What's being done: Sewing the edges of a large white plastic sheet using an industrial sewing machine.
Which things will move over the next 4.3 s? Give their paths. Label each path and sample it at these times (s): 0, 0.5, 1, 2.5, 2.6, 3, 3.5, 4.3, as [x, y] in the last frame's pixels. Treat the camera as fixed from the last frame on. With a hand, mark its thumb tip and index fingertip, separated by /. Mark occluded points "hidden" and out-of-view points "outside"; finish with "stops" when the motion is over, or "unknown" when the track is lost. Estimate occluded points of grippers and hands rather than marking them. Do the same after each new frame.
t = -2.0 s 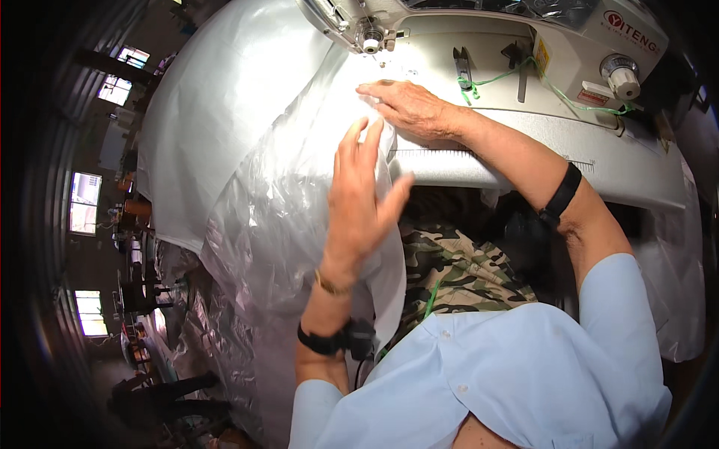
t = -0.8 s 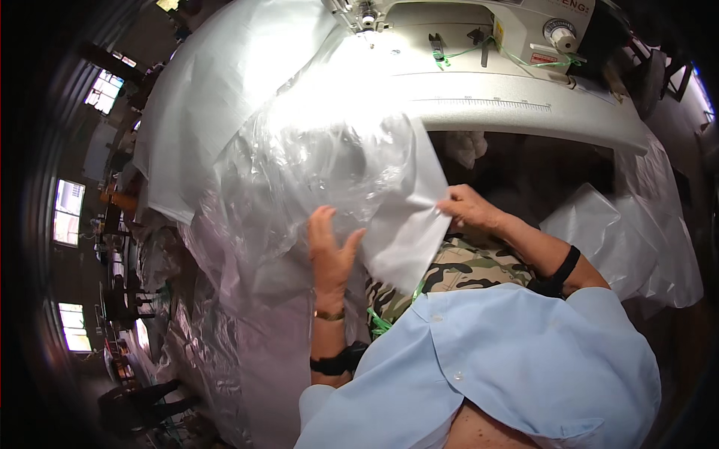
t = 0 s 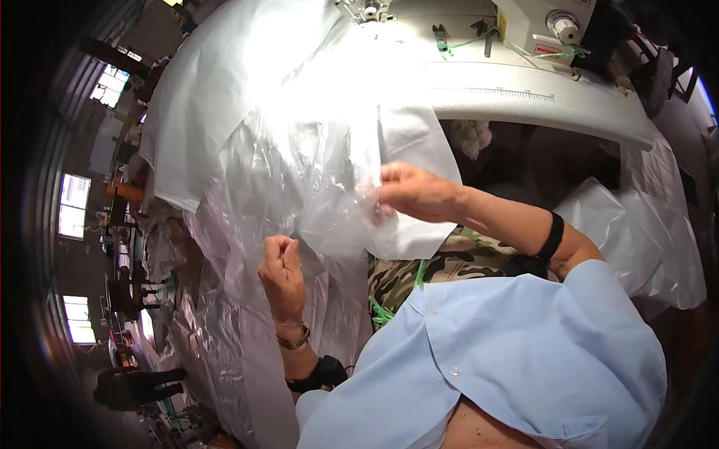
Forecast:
large white plastic sheet with clear liner: [292, 140] [297, 137] [303, 140] [290, 130] [289, 131] [282, 142] [276, 134] [289, 166]
left hand: [291, 240]/[290, 248] [337, 250]/[341, 246] [275, 232]/[277, 232] [393, 189]/[395, 189] [393, 191]/[395, 191] [381, 198]/[383, 198] [355, 196]/[355, 186] [380, 221]/[379, 193]
right hand: [368, 197]/[364, 203] [389, 227]/[392, 244] [400, 250]/[405, 256] [410, 222]/[423, 222] [407, 231]/[421, 230] [395, 260]/[399, 253] [337, 228]/[334, 225] [383, 86]/[371, 84]

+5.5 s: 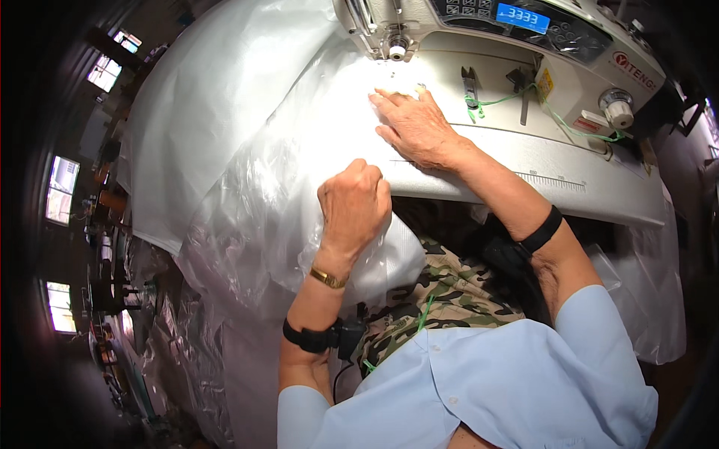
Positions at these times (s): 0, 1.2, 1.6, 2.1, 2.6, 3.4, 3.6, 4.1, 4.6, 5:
large white plastic sheet with clear liner: [264, 168] [282, 173] [280, 190] [290, 200] [290, 193] [296, 194] [298, 194] [299, 199] [290, 204] [283, 198]
left hand: [376, 180]/[374, 186] [293, 235]/[284, 225] [336, 293]/[325, 288] [398, 273]/[393, 272] [398, 273]/[397, 271] [415, 273]/[414, 279] [414, 287]/[419, 283] [355, 286]/[362, 280] [363, 278]/[370, 272] [411, 316]/[394, 306]
right hand: [381, 126]/[375, 97] [409, 225]/[400, 230] [392, 243]/[399, 254] [407, 246]/[402, 241] [408, 249]/[399, 251] [417, 261]/[405, 272] [411, 250]/[408, 267] [414, 245]/[401, 260] stops

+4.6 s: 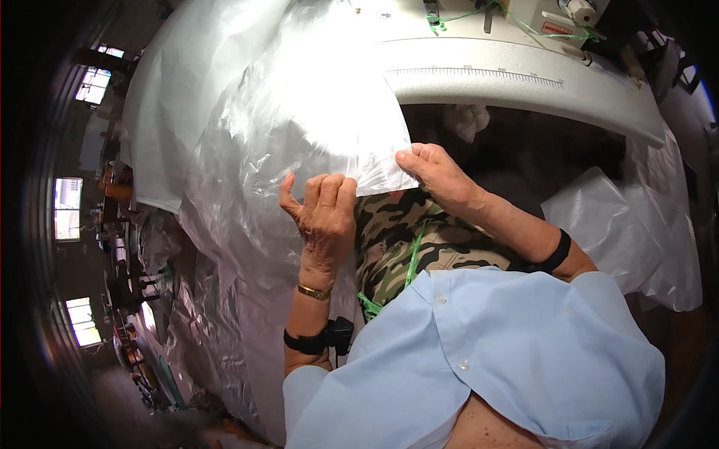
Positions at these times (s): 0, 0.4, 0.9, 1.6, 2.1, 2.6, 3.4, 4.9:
large white plastic sheet with clear liner: [270, 123] [265, 122] [266, 125] [262, 141] [259, 147] [261, 117] [252, 80] [235, 78]
left hand: [346, 189]/[351, 181] [401, 232]/[383, 223] [390, 161]/[395, 155] [385, 166]/[368, 147] [399, 200]/[399, 181] [374, 189]/[378, 176] [360, 174]/[362, 173] [352, 46]/[352, 41]
right hand: [394, 152]/[384, 175] [393, 156]/[389, 173] [398, 173]/[413, 188] [406, 191]/[420, 193] [376, 159]/[393, 176] [371, 159]/[383, 179] [360, 65]/[366, 49] [358, 41]/[369, 42]

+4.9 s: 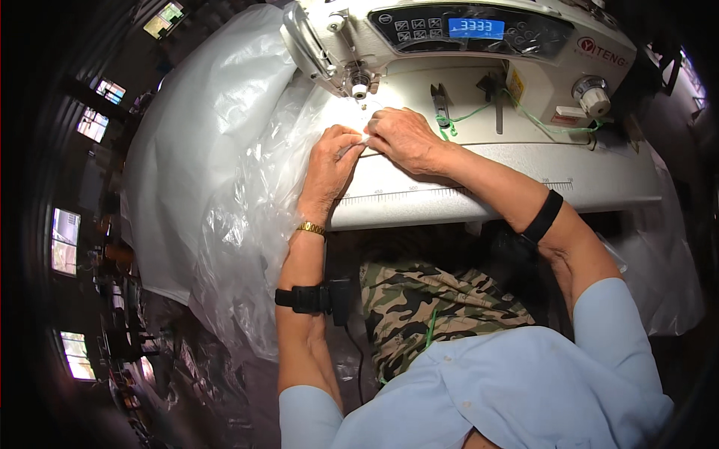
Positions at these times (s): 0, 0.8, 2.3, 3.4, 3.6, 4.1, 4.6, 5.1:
large white plastic sheet with clear liner: [242, 180] [242, 196] [244, 192] [239, 191] [245, 186] [277, 194] [284, 236] [287, 240]
left hand: [360, 146]/[360, 139] [362, 134]/[352, 133] [352, 134]/[351, 139] [298, 104]/[294, 77] [225, 151]/[195, 124] [238, 185]/[232, 187] [182, 289]/[171, 292] [268, 178]/[265, 171]
right hand: [367, 141]/[377, 140] [373, 134]/[373, 121] [385, 129]/[383, 126] [391, 125]/[386, 121] [389, 126]/[385, 121] [395, 126]/[393, 119] [396, 152]/[397, 137] [371, 231]/[371, 223]

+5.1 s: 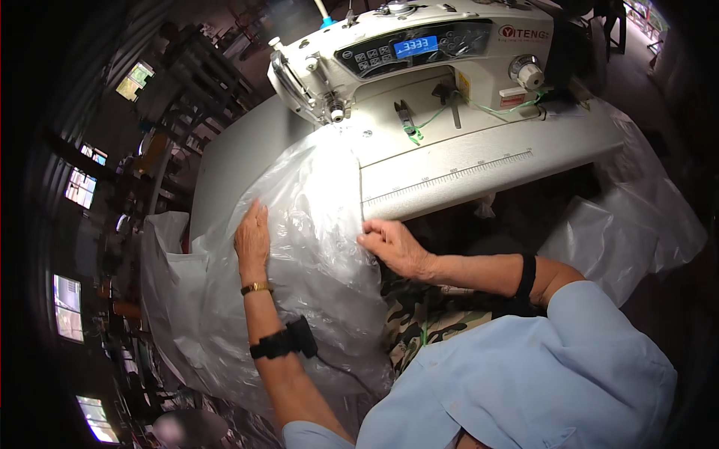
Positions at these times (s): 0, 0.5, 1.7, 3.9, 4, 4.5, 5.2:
large white plastic sheet with clear liner: [286, 264] [291, 266] [287, 288] [287, 275] [285, 276] [274, 256] [271, 237]
left hand: [262, 212]/[258, 206] [239, 252]/[229, 246] [354, 320]/[356, 322] [390, 307]/[381, 291] [387, 304]/[381, 288] [366, 257]/[364, 247] [331, 177]/[328, 173]
right hand: [359, 242]/[360, 236] [388, 304]/[389, 311] [392, 310]/[395, 318] [348, 179]/[354, 158] [348, 181]/[352, 160] [349, 192]/[345, 159] [360, 171]/[346, 163]

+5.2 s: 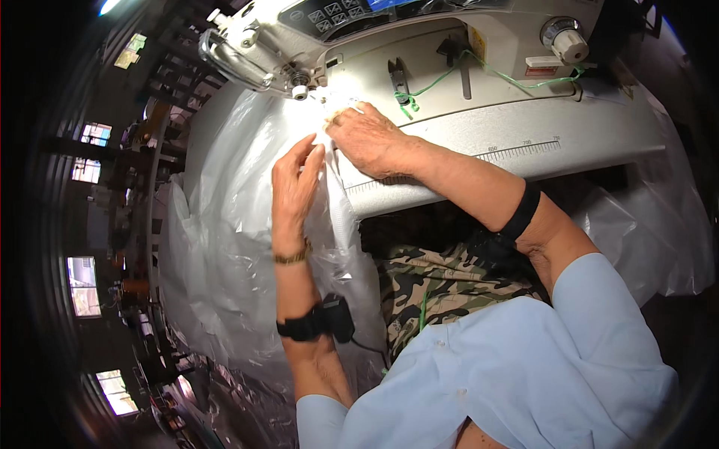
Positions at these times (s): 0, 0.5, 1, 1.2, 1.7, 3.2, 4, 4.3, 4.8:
large white plastic sheet with clear liner: [253, 224] [274, 240] [280, 245] [283, 261] [277, 272] [273, 289] [276, 291] [275, 289] [267, 284]
left hand: [315, 153]/[314, 147] [274, 201]/[261, 185] [277, 194]/[263, 178] [278, 203]/[263, 187] [371, 324]/[340, 309] [363, 326]/[360, 327] [382, 329]/[382, 323] [377, 329]/[375, 324] [365, 349]/[364, 341]
right hand: [350, 142]/[335, 133] [369, 221]/[352, 203] [367, 278]/[369, 282] [383, 322]/[377, 324] [393, 326]/[394, 325] [397, 332]/[405, 328] [397, 364]/[410, 355] [397, 363]/[403, 355] [326, 332]/[317, 325]

